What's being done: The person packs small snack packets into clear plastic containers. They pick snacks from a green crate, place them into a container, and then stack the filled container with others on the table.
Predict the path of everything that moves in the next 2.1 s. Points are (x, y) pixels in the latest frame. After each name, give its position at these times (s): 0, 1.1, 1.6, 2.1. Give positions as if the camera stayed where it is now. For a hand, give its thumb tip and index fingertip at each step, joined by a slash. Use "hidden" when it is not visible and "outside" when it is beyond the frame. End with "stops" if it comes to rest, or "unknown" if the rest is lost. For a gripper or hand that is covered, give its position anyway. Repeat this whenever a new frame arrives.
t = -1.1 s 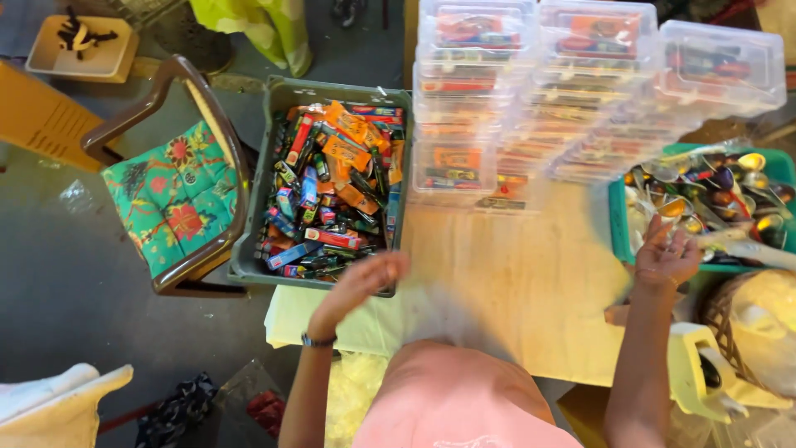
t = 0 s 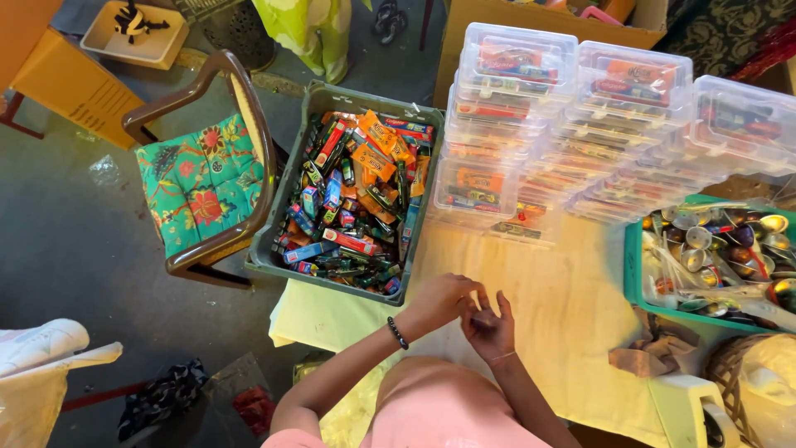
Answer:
left hand: (468, 304)/(479, 292) (326, 153)/(325, 151) (392, 202)/(368, 184) (390, 203)/(403, 201)
right hand: (500, 293)/(482, 287) (525, 290)/(524, 280) (519, 302)/(512, 293) (391, 229)/(392, 198)

